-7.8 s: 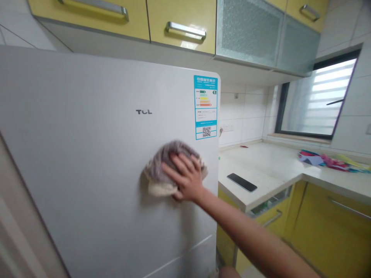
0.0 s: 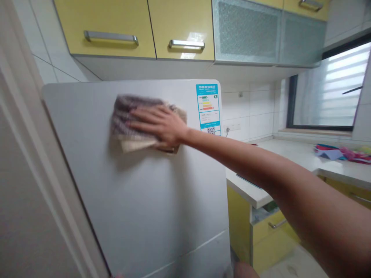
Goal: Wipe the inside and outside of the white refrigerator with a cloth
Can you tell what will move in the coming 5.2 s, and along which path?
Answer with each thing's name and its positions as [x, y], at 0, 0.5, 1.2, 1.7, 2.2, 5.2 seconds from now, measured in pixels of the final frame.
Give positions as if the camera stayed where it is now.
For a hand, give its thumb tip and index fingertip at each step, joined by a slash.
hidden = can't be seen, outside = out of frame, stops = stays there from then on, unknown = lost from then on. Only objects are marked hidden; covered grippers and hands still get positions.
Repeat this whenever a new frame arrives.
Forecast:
purple and beige cloth: [148, 124] [176, 232] [143, 136] [110, 151] [144, 262] [57, 92]
right hand: [147, 147]/[131, 125] [182, 237]/[171, 251] [137, 160]/[131, 139] [104, 163]/[91, 153] [135, 276]/[137, 276] [45, 73]/[20, 67]

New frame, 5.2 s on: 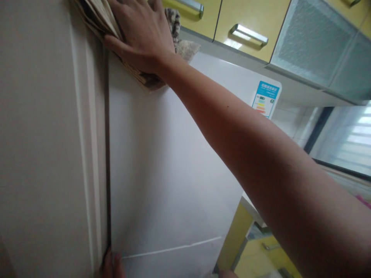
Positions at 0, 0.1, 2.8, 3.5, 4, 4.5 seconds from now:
purple and beige cloth: [139, 37] [140, 47] [161, 207] [204, 229] [218, 229] [242, 263]
left hand: [119, 255]/[114, 245] [118, 255]/[114, 246] [118, 255]/[113, 251] [119, 256]/[113, 258] unknown
right hand: [137, 9]/outside [138, 25]/[138, 24] [162, 218]/[153, 217] [201, 234]/[197, 237] [215, 236]/[208, 236] unknown

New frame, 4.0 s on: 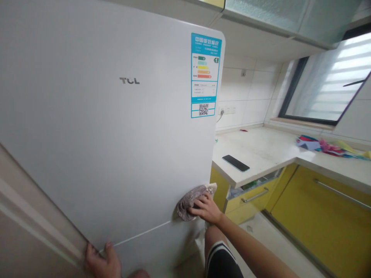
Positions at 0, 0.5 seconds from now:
purple and beige cloth: [195, 201] [206, 226]

